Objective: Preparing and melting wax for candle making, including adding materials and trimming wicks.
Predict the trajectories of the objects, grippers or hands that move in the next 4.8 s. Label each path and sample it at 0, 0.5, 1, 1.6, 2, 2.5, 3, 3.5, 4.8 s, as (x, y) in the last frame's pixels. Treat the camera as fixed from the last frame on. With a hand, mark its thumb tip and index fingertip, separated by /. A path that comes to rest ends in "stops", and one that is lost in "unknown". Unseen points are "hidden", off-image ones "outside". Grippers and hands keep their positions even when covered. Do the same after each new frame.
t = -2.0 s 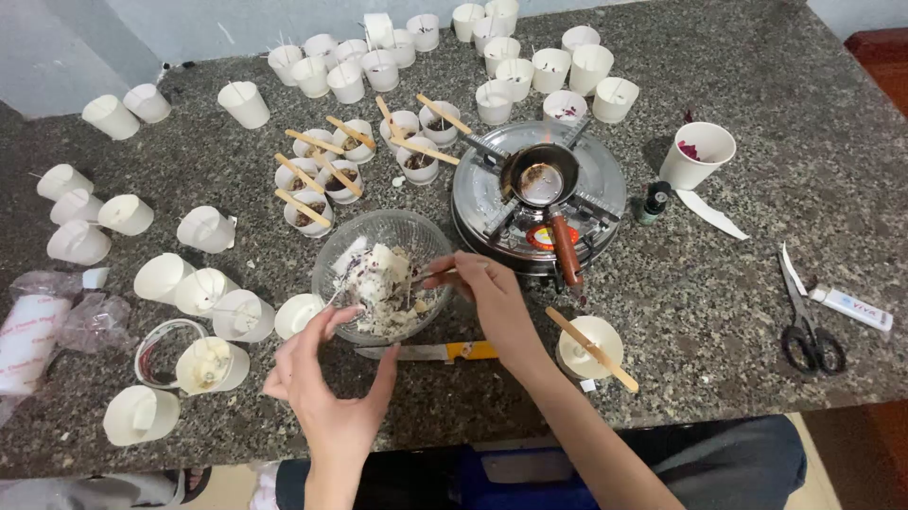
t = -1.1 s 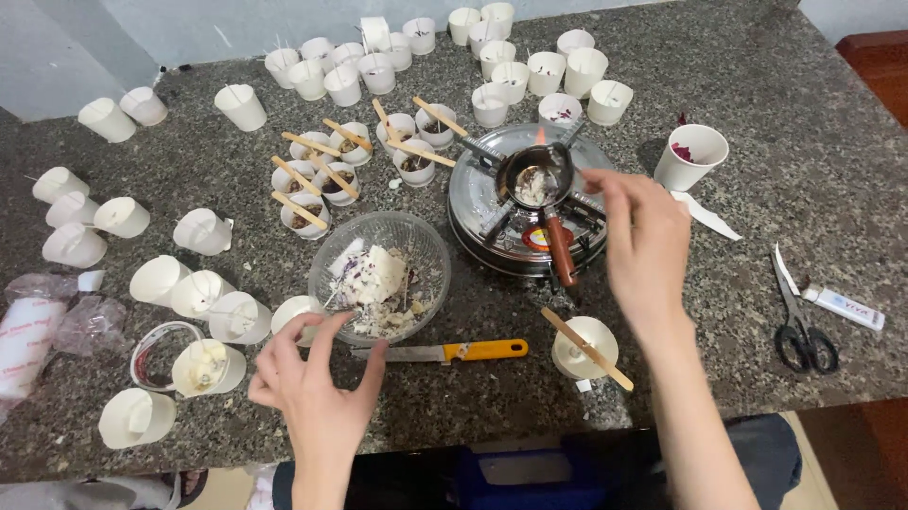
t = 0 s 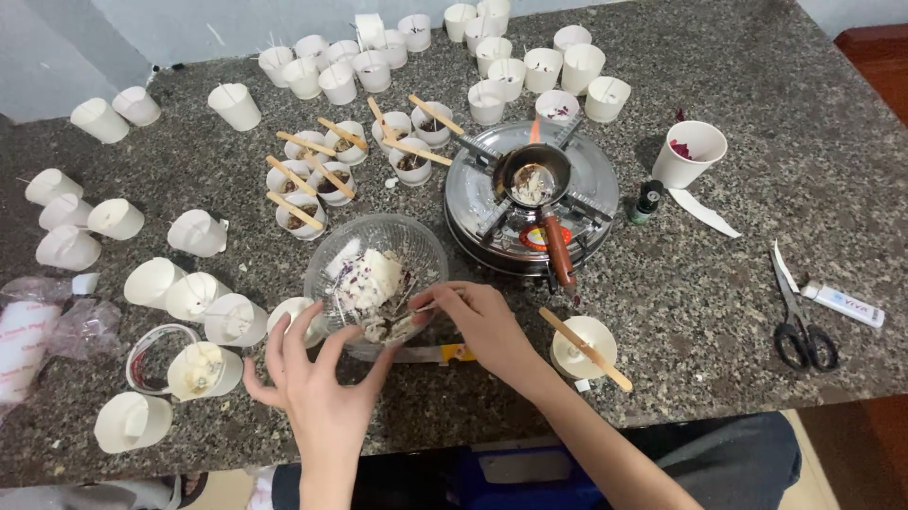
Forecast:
metal spoon: (411, 312) (434, 268) (556, 180) (408, 327) (409, 316) (385, 311) (390, 290) (417, 283) (414, 325)
left hand: (392, 345)/(363, 338) (390, 347)/(346, 320) (405, 350)/(382, 340) (412, 344)/(370, 326) (404, 345)/(364, 318) (399, 343)/(345, 315) (410, 322)/(344, 264) (367, 299)/(354, 281) (341, 290)/(329, 273)
right hand: (432, 285)/(407, 310) (477, 252)/(446, 259) (574, 191)/(560, 181) (424, 329)/(412, 321) (427, 323)/(407, 320) (401, 317)/(386, 312) (417, 306)/(395, 294) (431, 290)/(432, 294) (422, 320)/(430, 321)

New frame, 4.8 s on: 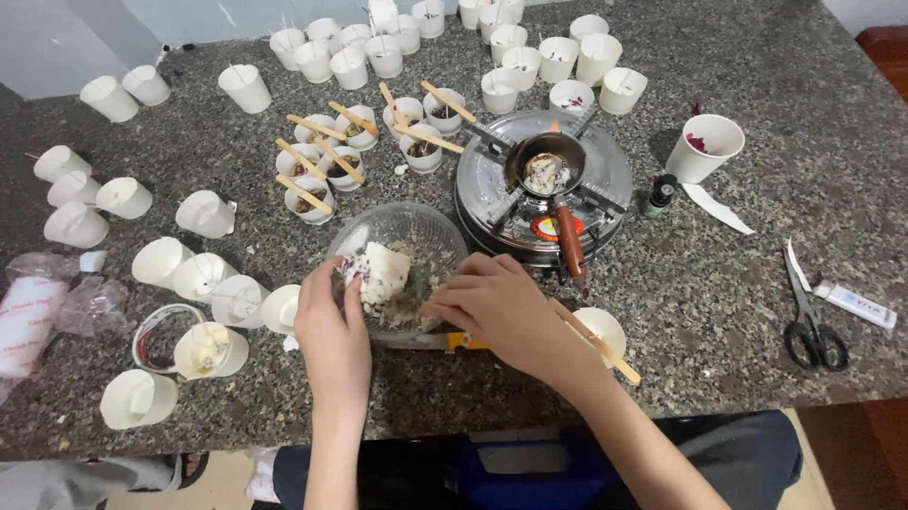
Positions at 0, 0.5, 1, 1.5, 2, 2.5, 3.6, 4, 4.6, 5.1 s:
metal spoon: (421, 312) (417, 316) (411, 322) (423, 298) (546, 183) (576, 177) (441, 316) (450, 300) (504, 209) (568, 178)
left hand: (348, 275)/(336, 258) (409, 349)/(381, 335) (403, 347)/(367, 326) (408, 350)/(346, 306) (403, 352)/(370, 315) (402, 350)/(377, 316) (413, 350)/(391, 329) (420, 350)/(386, 301) (410, 344)/(375, 303) (407, 342)/(380, 306)
right hand: (430, 307)/(438, 308) (432, 297)/(420, 317) (429, 303)/(410, 328) (452, 275)/(420, 293) (607, 179)/(566, 179) (618, 184)/(587, 173) (459, 287)/(438, 314) (474, 270)/(447, 299) (554, 188)/(524, 200) (596, 181)/(575, 182)

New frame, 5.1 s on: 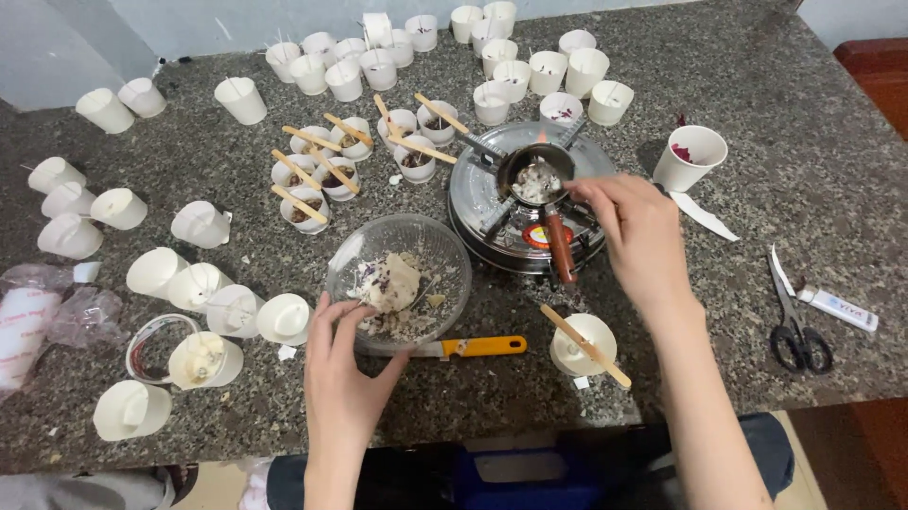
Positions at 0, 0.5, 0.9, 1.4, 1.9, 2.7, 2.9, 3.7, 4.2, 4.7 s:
metal spoon: (560, 186) (439, 281) (448, 292) (535, 210) (579, 182) (582, 171) (581, 168) (597, 169) (585, 161) (579, 175)
small metal pot with wooden handle: (539, 177) (539, 177) (539, 177) (539, 177) (538, 179) (546, 169) (545, 157) (545, 164) stops
left hand: (404, 347)/(378, 312) (451, 337)/(416, 318) (464, 344)/(424, 310) (531, 326)/(479, 286) (577, 247)/(537, 258) (534, 230)/(504, 249) stops
right hand: (587, 188)/(568, 189) (470, 265)/(458, 282) (469, 260)/(450, 292) (593, 190)/(552, 208) (587, 188)/(580, 177) (616, 164)/(598, 174) (619, 158)/(597, 167) (639, 153)/(612, 166) (644, 152)/(610, 155) (626, 159)/(597, 170)

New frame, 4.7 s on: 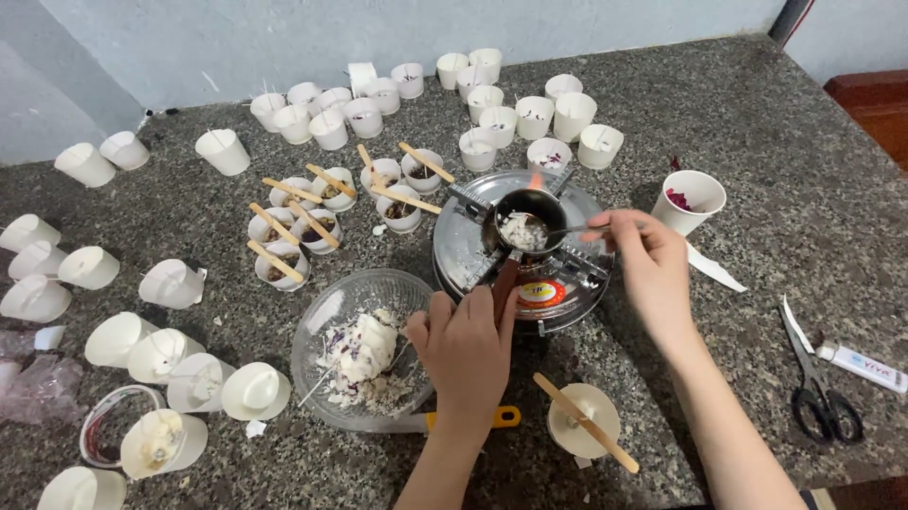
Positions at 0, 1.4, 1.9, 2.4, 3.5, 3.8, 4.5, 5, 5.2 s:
metal spoon: (567, 229) (553, 247) (563, 234) (561, 228) (572, 218) (568, 239) (557, 248) (560, 234) (564, 232)
right hand: (617, 213)/(587, 225) (581, 237)/(567, 248) (602, 219)/(582, 228) (609, 222)/(579, 228) (624, 212)/(593, 222) (601, 221)/(577, 234) (586, 243)/(562, 250) (605, 239)/(579, 239) (613, 234)/(587, 239)

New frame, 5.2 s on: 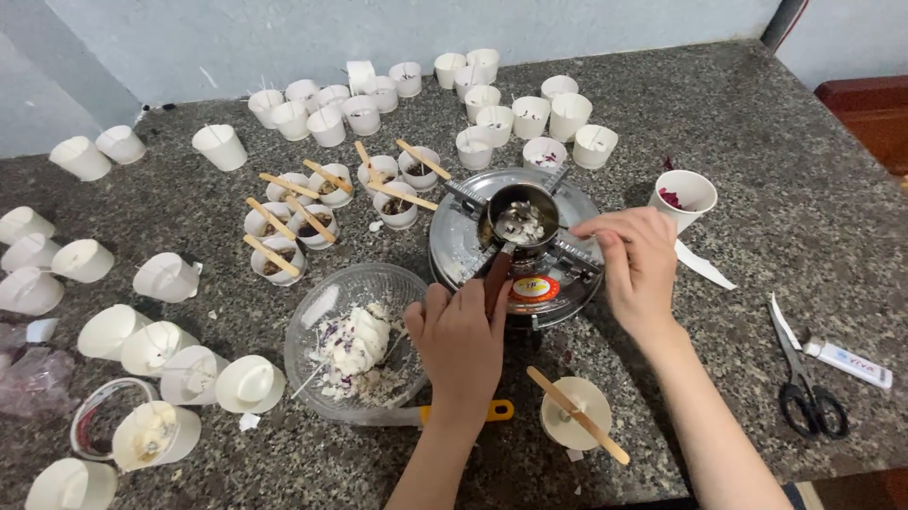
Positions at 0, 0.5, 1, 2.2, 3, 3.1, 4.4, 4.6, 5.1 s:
right hand: (605, 228)/(580, 234) (607, 218)/(584, 227) (613, 207)/(579, 219) (615, 209)/(585, 225) (605, 206)/(575, 224) (601, 208)/(573, 226) (611, 207)/(579, 226) (611, 205)/(581, 217) (603, 219)/(570, 244)

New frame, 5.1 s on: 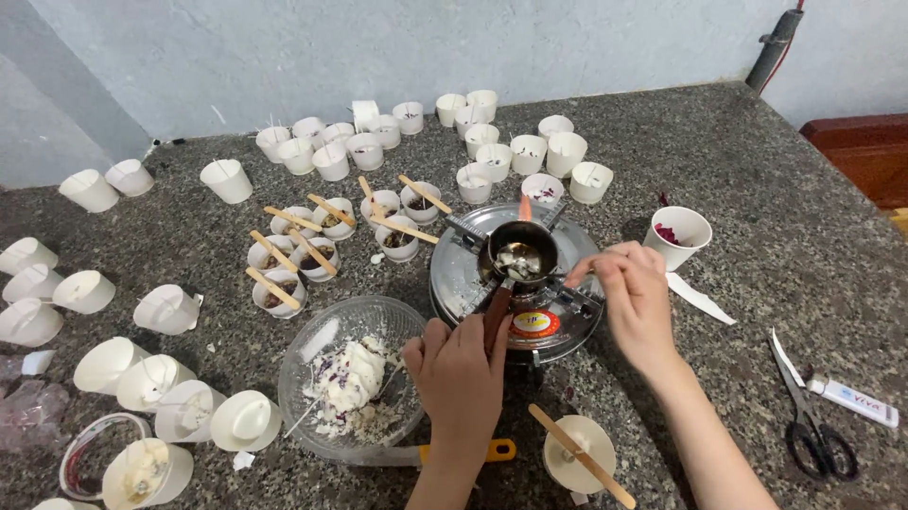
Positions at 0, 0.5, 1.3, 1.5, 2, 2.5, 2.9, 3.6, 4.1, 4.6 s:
metal spoon: (556, 275) (572, 249) (565, 264) (565, 262) (556, 269) (561, 280) (570, 257) (573, 249) (573, 257) (572, 246)
left hand: (508, 321)/(482, 342) (505, 323)/(480, 331) (503, 325)/(480, 319) (506, 324)/(480, 320) (506, 323)/(478, 325) (505, 324)/(479, 329) stops
right hand: (602, 257)/(570, 280) (626, 250)/(587, 257) (604, 244)/(578, 257) (607, 246)/(576, 255) (594, 272)/(570, 271) (611, 267)/(583, 281) (611, 255)/(587, 263) (625, 237)/(591, 248) (613, 255)/(584, 256) (623, 248)/(593, 254)

